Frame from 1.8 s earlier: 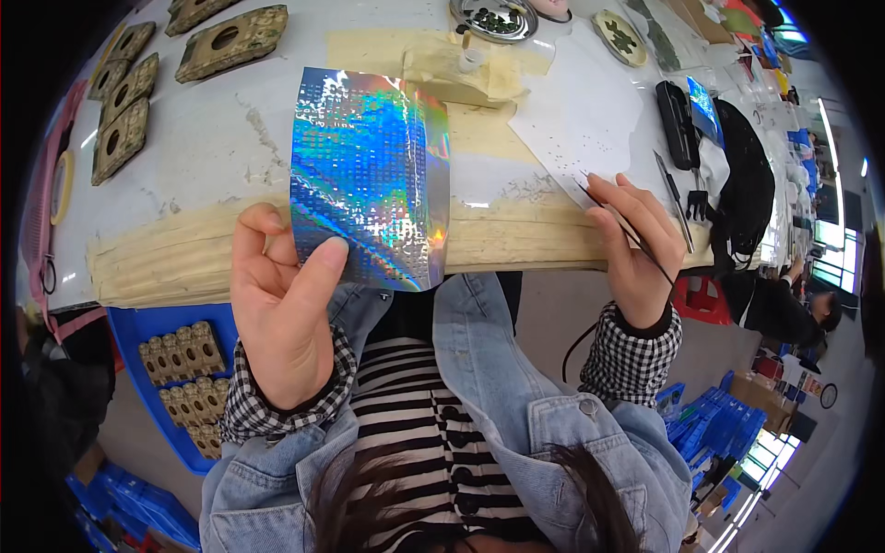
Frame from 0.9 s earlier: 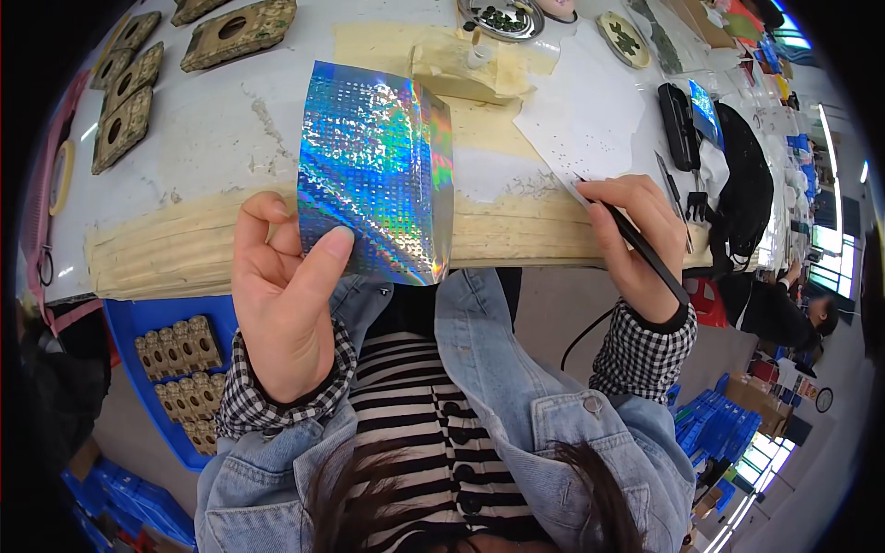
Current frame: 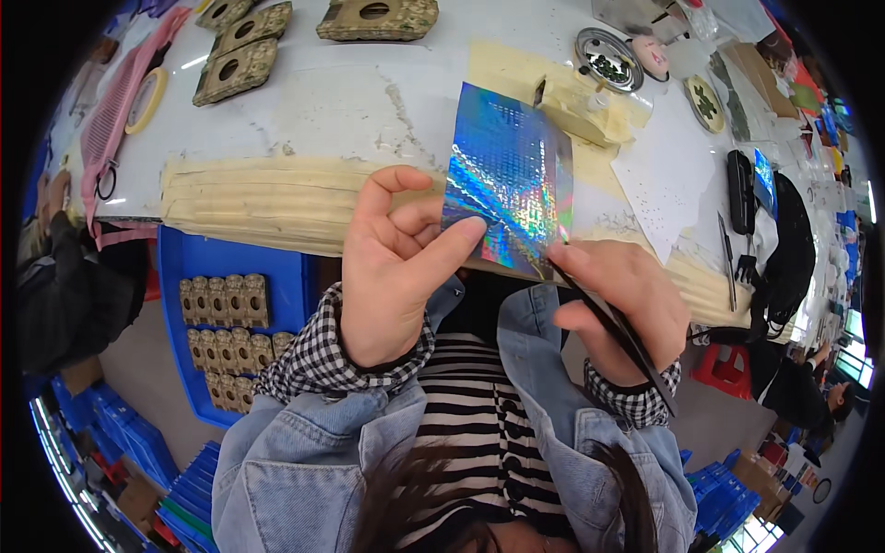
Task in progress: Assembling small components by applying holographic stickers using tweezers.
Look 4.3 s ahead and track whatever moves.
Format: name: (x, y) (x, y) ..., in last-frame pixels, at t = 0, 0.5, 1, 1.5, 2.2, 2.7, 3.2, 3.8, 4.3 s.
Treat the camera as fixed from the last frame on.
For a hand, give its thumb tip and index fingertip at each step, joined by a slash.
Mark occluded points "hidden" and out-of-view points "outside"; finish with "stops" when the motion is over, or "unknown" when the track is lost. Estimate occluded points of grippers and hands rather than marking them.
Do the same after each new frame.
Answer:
long black tweezers: (618, 332) (596, 318) (592, 325) (578, 337) (574, 338) (623, 320) (695, 264) (687, 264) (710, 280)
right hand: (542, 313)/(571, 250) (515, 282)/(525, 239) (514, 285)/(522, 243) (509, 283)/(515, 248) (510, 281)/(513, 254) (562, 275)/(575, 242) (670, 235)/(681, 211) (656, 225)/(664, 215) (686, 239)/(692, 210)

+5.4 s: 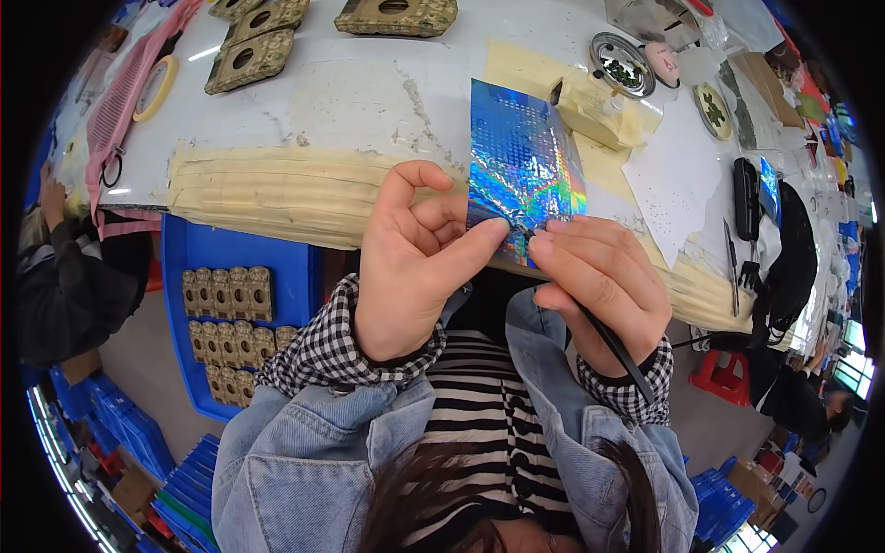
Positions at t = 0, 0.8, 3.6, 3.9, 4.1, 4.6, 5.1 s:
holographic sticker sheet: (524, 173) (410, 99) (421, 108) stops
long black tweezers: (600, 328) (758, 219) (730, 258) stops
black neckband earphones: hidden hidden hidden (769, 522) (759, 443) (734, 351) (740, 456)
left hand: (493, 227)/(449, 178) (360, 138)/(332, 92) unknown
right hand: (528, 296)/(538, 245) (755, 251)/(753, 240) unknown

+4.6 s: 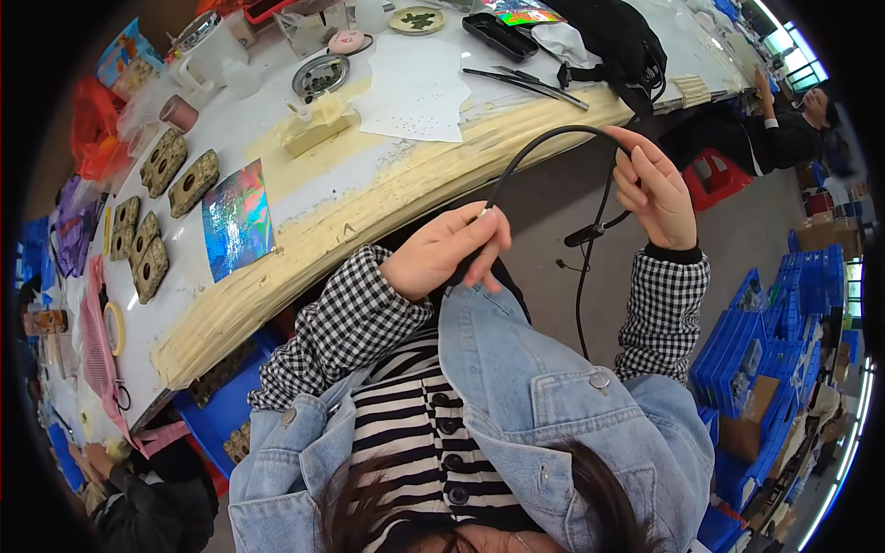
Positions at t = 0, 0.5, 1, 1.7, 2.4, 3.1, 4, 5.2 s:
black neckband earphones: (581, 129) (627, 172) (615, 224) (61, 341) hidden hidden hidden hidden
left hand: (489, 215)/(501, 237) (553, 329)/(526, 180) (515, 350)/(513, 347) (97, 470)/(64, 408) outside outside outside outside
right hand: (636, 153)/(606, 130) (674, 291)/(646, 122) (606, 178)/(627, 189) (801, 227)/(743, 238) (731, 530)/(703, 536) (733, 473)/(712, 476) (777, 484)/(759, 503) (841, 403)/(823, 438)

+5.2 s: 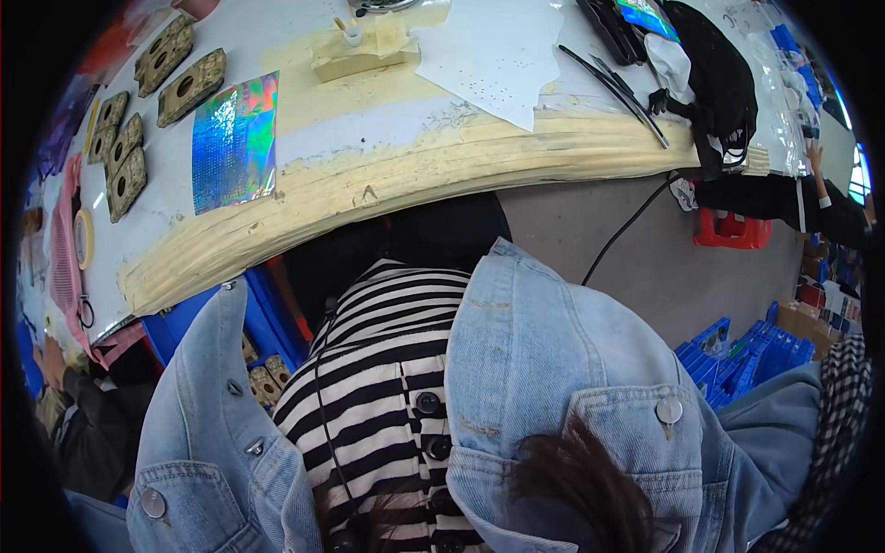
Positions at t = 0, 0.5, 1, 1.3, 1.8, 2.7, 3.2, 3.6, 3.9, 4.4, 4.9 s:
left hand: outside outside outside outside outside outside (217, 549)/(250, 527) (263, 508)/(310, 492) (253, 500)/(301, 479) (253, 440)/(325, 402) (184, 437)/(226, 420)
right hand: outside outside outside outside (754, 503)/(727, 525) outside/(706, 546) (797, 366)/(764, 361) (537, 274)/(567, 278) (718, 504)/(659, 513) (611, 422)/(552, 395) (647, 430)/(576, 397)

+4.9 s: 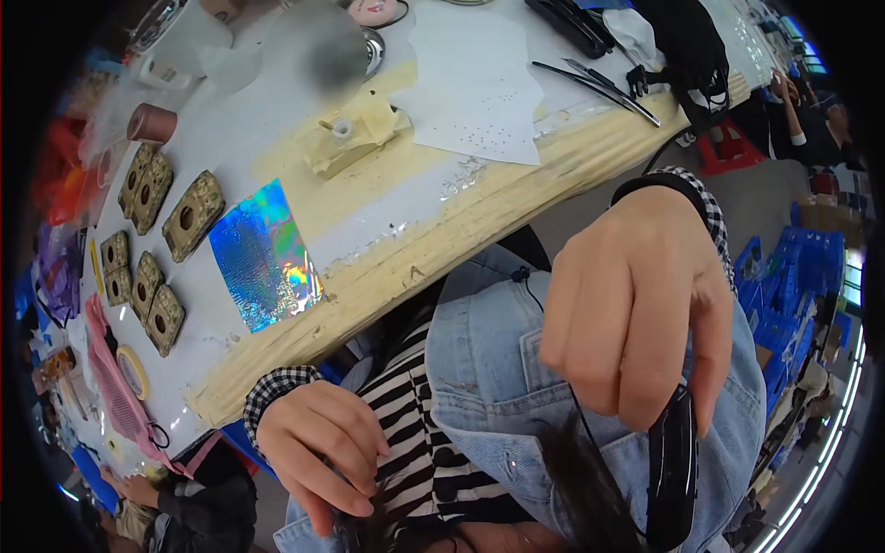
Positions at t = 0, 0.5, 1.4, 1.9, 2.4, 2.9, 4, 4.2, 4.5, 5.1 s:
left hand: (330, 534)/(368, 510) (344, 543)/(389, 519) (351, 542)/(395, 516) (347, 540)/(394, 513) (339, 531)/(386, 504) (339, 529)/(387, 499) (221, 492)/(243, 461) (213, 487)/(237, 456) (197, 470)/(225, 441) (202, 473)/(232, 445)
right hand: (692, 433)/(638, 422) (686, 378)/(631, 374) (689, 373)/(633, 371) (688, 366)/(635, 366) (689, 345)/(631, 350) (690, 343)/(610, 349) outside outside outside outside

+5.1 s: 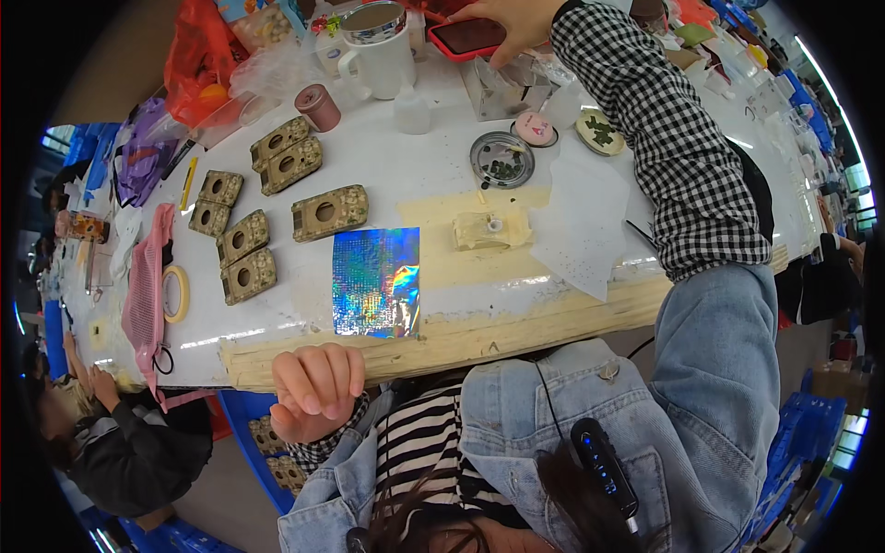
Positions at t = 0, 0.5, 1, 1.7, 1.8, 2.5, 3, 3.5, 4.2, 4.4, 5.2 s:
smartphone in red case: (484, 37) (490, 18) (284, 200) (197, 378) (188, 395) (214, 330) (253, 303) (291, 290) (312, 304) (310, 307) (318, 303)
left hand: (272, 419)/(311, 410) (272, 428)/(316, 415) (191, 329)/(282, 234) (166, 407)/(151, 315) (173, 416)/(148, 326) (183, 348)/(200, 248) (178, 303)/(252, 218) (201, 291)/(299, 212) (230, 286)/(306, 214) (229, 288)/(294, 216) (237, 277)/(311, 217)
right hand: (494, 58)/(458, 16) (493, 46)/outside (261, 189)/(212, 190) (456, 352)/(414, 342) (645, 277)/(643, 246) (763, 211)/(752, 196) (756, 205)/(744, 192) (501, 392)/(505, 373) (407, 433)/(398, 366) (380, 382)/(368, 311) (379, 268)/(328, 283)

